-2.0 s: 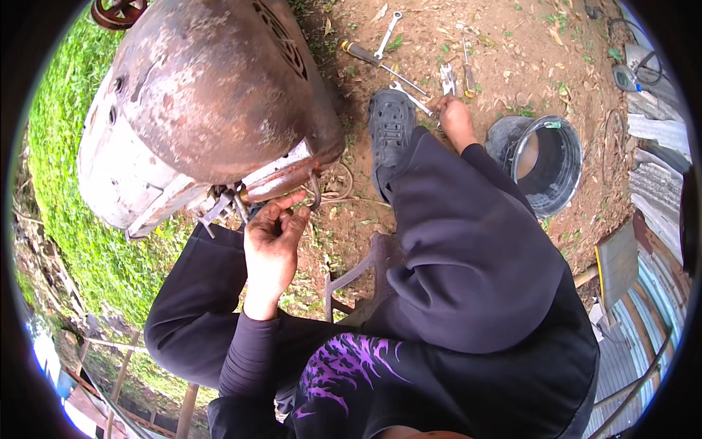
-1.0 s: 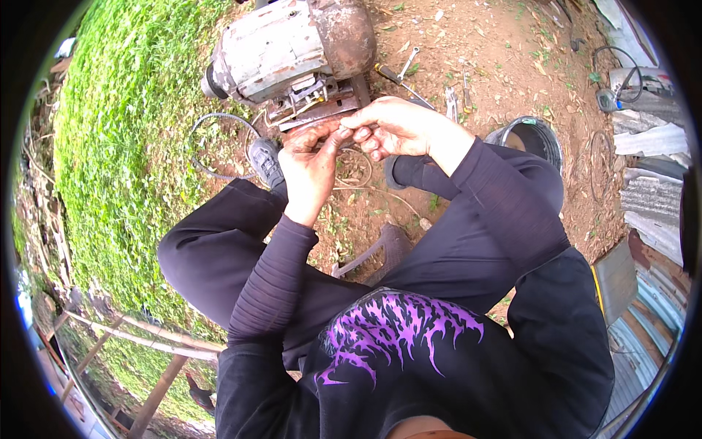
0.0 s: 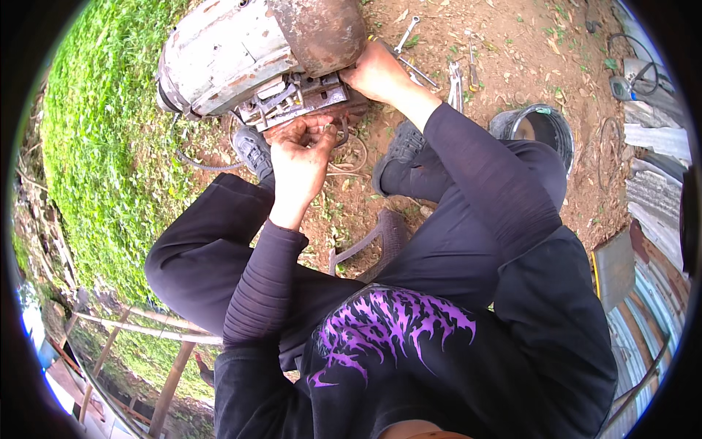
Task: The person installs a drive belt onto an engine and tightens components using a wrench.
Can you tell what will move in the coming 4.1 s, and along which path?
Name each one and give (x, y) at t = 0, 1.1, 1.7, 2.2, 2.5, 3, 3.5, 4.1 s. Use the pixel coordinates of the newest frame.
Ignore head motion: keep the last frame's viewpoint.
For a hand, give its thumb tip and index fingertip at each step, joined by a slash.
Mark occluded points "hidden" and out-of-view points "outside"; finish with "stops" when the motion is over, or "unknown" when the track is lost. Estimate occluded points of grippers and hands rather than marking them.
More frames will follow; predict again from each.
small metal nut: (330, 128) (332, 145) (334, 128) (330, 128) stops
left hand: (330, 129)/(326, 122) (333, 148)/(332, 142) (333, 138)/(332, 131) (331, 135)/(329, 128) stops
right hand: (344, 70)/(338, 59) (332, 77)/(312, 60) (334, 79)/(312, 65) (332, 81)/(316, 64) (342, 81)/(336, 66) (332, 80)/(317, 60) (355, 74)/(345, 58) (344, 70)/(337, 65)

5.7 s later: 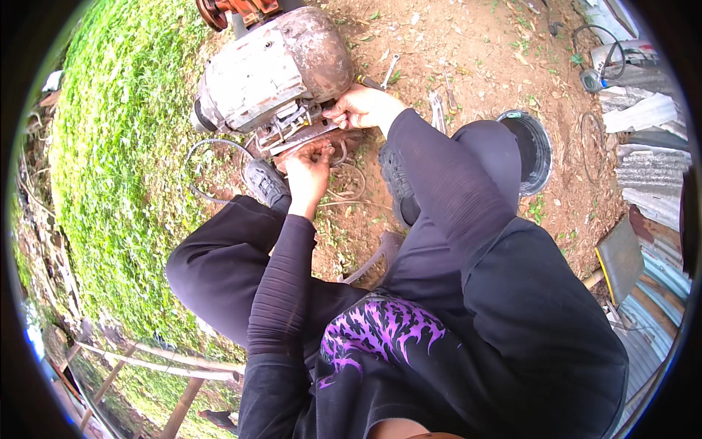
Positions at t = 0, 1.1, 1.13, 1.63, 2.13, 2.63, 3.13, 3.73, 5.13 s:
left hand: (330, 150)/(325, 144) (329, 152)/(324, 146) (328, 152)/(324, 147) (327, 147)/(320, 141) (311, 119)/(302, 120) (310, 114)/(303, 111) (315, 108)/(311, 104) (314, 107)/(306, 105) (315, 111)/(311, 109)
right hand: (326, 115)/(327, 109) (327, 109)/(326, 109) (327, 110)/(326, 109) (324, 113)/(321, 108) (321, 110)/(313, 107) stops

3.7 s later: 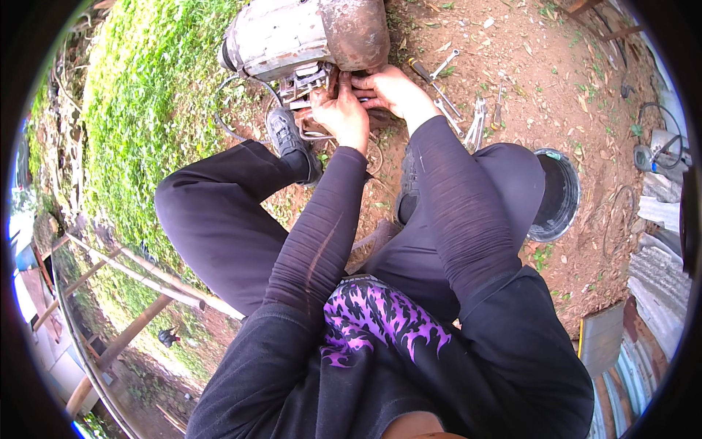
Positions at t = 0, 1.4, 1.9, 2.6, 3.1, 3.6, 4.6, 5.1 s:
left hand: (345, 73)/(339, 69) (345, 78)/(342, 75) (345, 85)/(337, 84) (344, 85)/(339, 83) (352, 87)/(346, 82) (349, 85)/(346, 82) (346, 82)/(340, 79) (347, 74)/(341, 74)

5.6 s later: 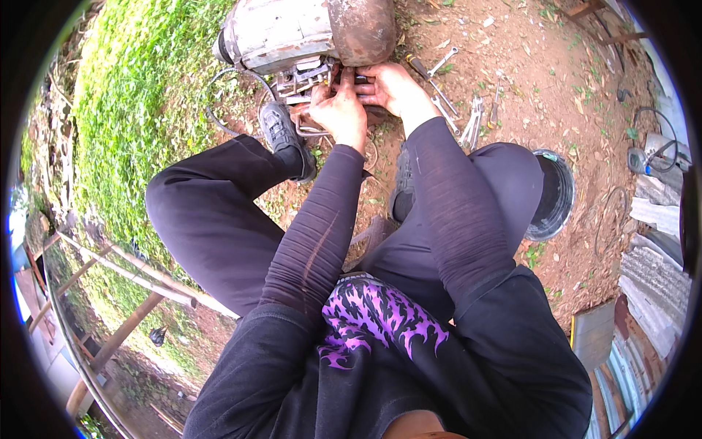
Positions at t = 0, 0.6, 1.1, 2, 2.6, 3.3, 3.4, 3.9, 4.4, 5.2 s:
left hand: (346, 69)/(337, 66) (347, 74)/(338, 67) (350, 72)/(344, 71) (347, 72)/(339, 67) (346, 70)/(339, 67) (351, 66)/(344, 79) (351, 68)/(343, 79) (352, 72)/(343, 69) (348, 71)/(344, 76) (347, 71)/(338, 68)
right hand: (360, 67)/(351, 67) (368, 72)/(356, 71) (370, 74)/(358, 71) (368, 72)/(367, 73) (370, 72)/(360, 72) (370, 75)/(361, 70) (369, 75)/(362, 69) (369, 73)/(358, 71) (370, 77)/(365, 72) (369, 69)/(361, 68)

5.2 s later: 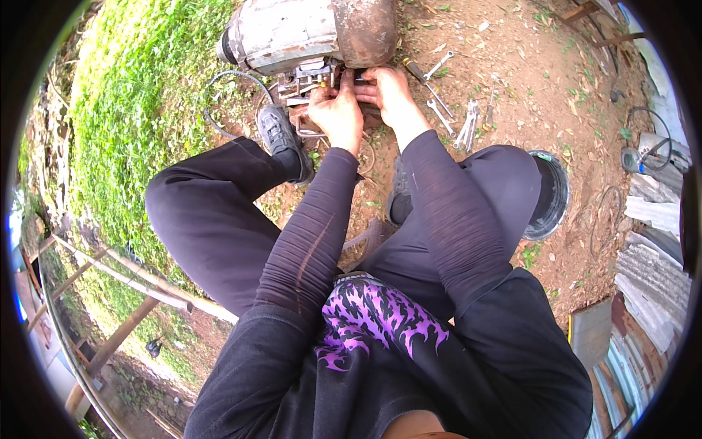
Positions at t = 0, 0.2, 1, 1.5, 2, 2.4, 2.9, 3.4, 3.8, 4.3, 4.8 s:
left hand: (347, 73)/(338, 70) (346, 75)/(340, 72) (346, 75)/(345, 68) (348, 78)/(346, 70) (341, 78)/(345, 87) (346, 77)/(345, 70) (345, 76)/(347, 76) (346, 74)/(350, 83) (348, 76)/(345, 68) (343, 76)/(348, 83) (343, 78)/(342, 82)
right hand: (368, 72)/(360, 71) (360, 71)/(353, 70) stops

